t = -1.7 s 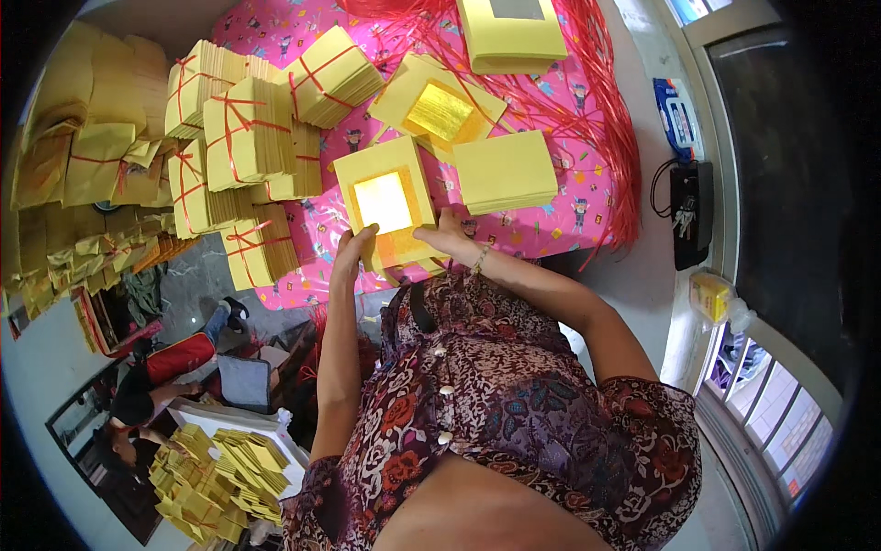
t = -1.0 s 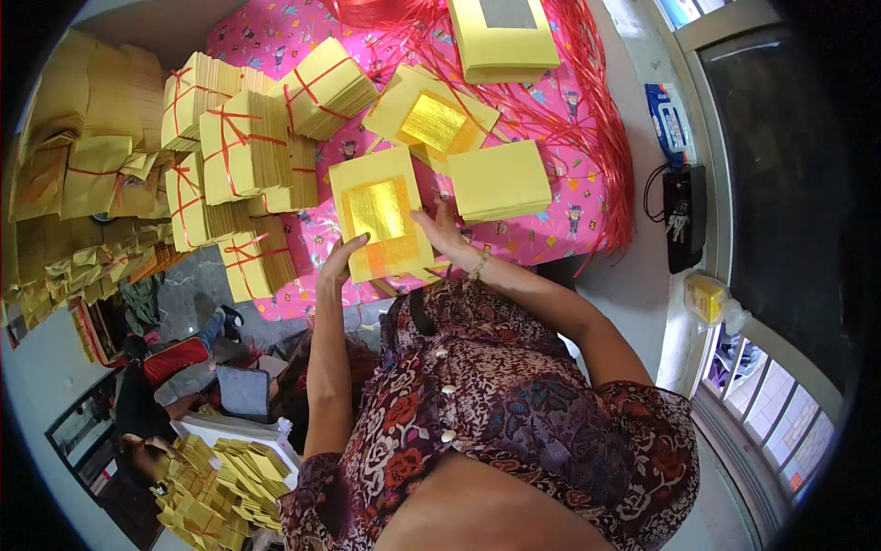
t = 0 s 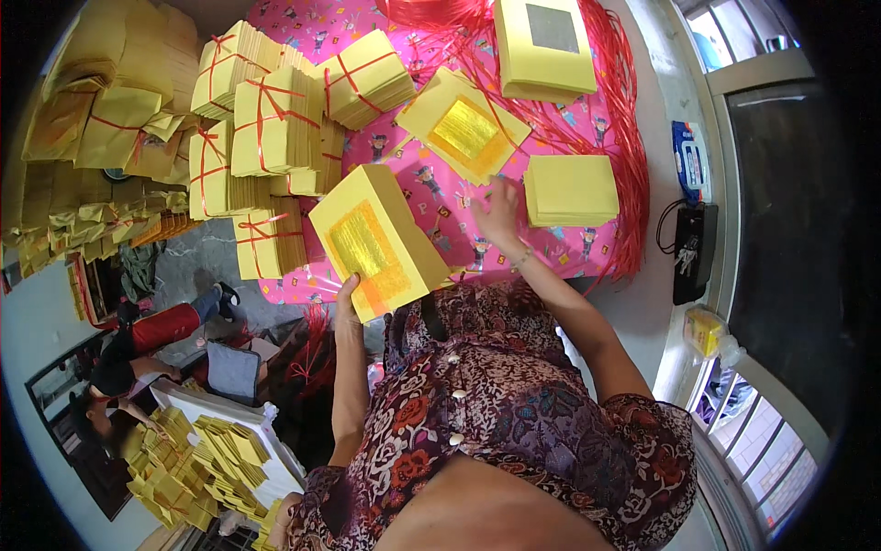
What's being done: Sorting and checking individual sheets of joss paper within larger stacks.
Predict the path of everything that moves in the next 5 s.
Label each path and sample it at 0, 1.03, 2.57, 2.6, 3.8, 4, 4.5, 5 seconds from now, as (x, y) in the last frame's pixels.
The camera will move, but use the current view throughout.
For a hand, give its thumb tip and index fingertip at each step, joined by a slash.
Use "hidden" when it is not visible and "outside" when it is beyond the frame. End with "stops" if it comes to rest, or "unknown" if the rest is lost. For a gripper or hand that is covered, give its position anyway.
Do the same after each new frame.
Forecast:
stack of gold-foil joss paper: (376, 241) (384, 240) (407, 245) (408, 244) (367, 257) (369, 254) (358, 257) (358, 257)
left hand: (354, 275)/(366, 262) (353, 280)/(375, 256) (383, 262)/(413, 237) (385, 258)/(415, 234) (353, 278)/(350, 259) (354, 274)/(352, 259) (364, 195)/(354, 172) (469, 58)/(484, 70)
right hand: (475, 197)/(499, 177) (438, 164)/(441, 143) (395, 240)/(418, 178) (394, 242)/(420, 178) (382, 249)/(391, 243) (384, 248)/(392, 239) (605, 82)/(597, 86) (580, 79)/(563, 87)

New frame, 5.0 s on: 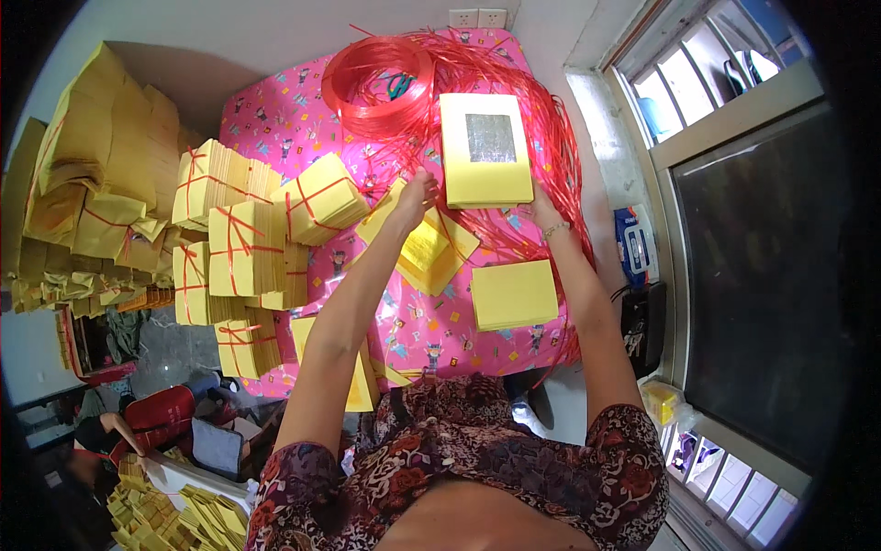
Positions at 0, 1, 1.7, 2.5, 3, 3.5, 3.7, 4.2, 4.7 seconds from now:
stack of gold-foil joss paper: (352, 372) (352, 372) (352, 372) (352, 372) (352, 372) (352, 372) (352, 372) (342, 347) (330, 341)
stack of silver-foil joss paper: (486, 149) (497, 156) (490, 141) (419, 280) (416, 330) (411, 327) (406, 336) stops
left hand: (422, 167)/(437, 176) (459, 182)/(478, 186) (439, 137)/(473, 157) (364, 280)/(387, 276) (372, 335)/(395, 329) (359, 343)/(368, 332) (313, 381)/(299, 371) (328, 387)/(331, 378) (312, 377)/(317, 371)
right hand: (529, 172)/(515, 180) (542, 193)/(532, 189) (530, 164)/(521, 160) (463, 298)/(456, 285) (453, 325)/(436, 319) (462, 311)/(453, 315) (474, 319)/(465, 318) (354, 403)/(348, 373) (345, 393)/(341, 363)

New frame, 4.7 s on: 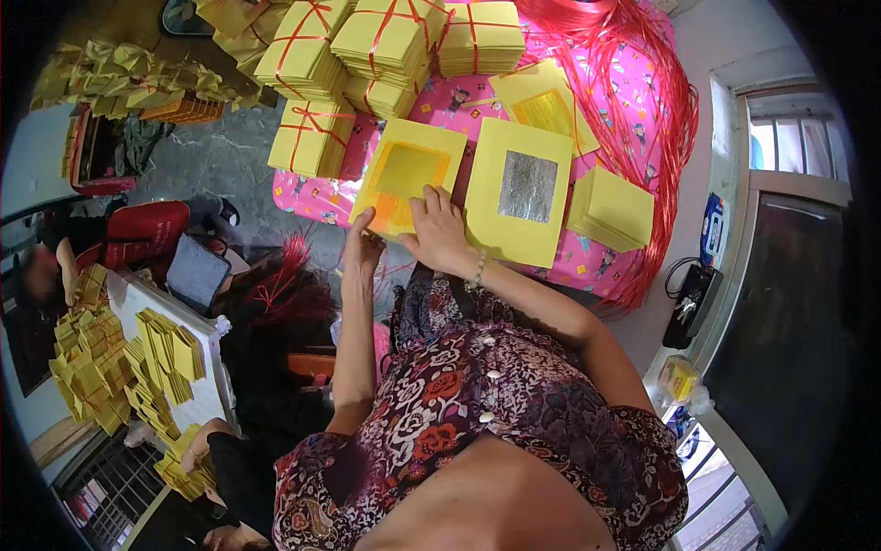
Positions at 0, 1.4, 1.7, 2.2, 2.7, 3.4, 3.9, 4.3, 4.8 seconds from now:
stack of gold-foil joss paper: (409, 176) (529, 190) (526, 194) (554, 222) (568, 235) stops
small batch of joss paper sheets: hidden hidden hidden hidden (527, 190) (525, 184) (536, 171) (530, 151) (526, 151)
left hand: (368, 209)/(371, 208) (477, 236)/(471, 216) (475, 235)/(465, 221) (484, 270)/(491, 235) (491, 244)/(489, 238) (489, 239)/(484, 235) (514, 245)/(530, 217) (536, 221)/(550, 171) unknown
right hand: (407, 237)/(417, 202) (561, 183)/(545, 178) (554, 189)/(547, 186) (541, 271)/(554, 240) (534, 259)/(540, 250) (529, 250)/(536, 246) (555, 160)/(560, 158) (538, 116)/(546, 111) (526, 117)/(521, 111)

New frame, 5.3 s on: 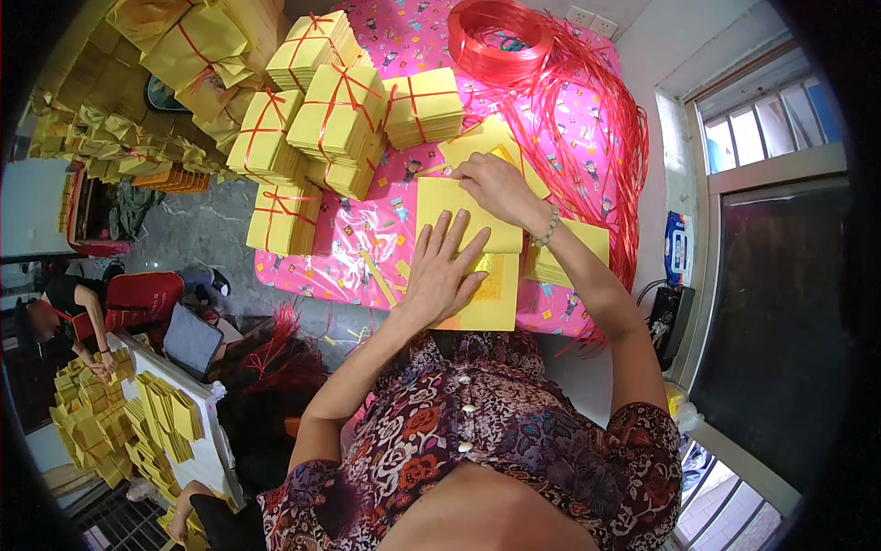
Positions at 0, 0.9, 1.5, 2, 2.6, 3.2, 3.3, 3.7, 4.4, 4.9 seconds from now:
small batch of joss paper sheets: (469, 215) (470, 214) (472, 216) (468, 210) (352, 218) (384, 253) stops
right hand: (465, 183)/(461, 179) (491, 253)/(499, 249) (486, 251)/(501, 246) (489, 247)/(493, 229) (494, 265)/(496, 245) (487, 329)/(488, 291) (488, 328)/(489, 288) (491, 320)/(495, 301) (496, 306)/(505, 289) (505, 302)/(524, 288)

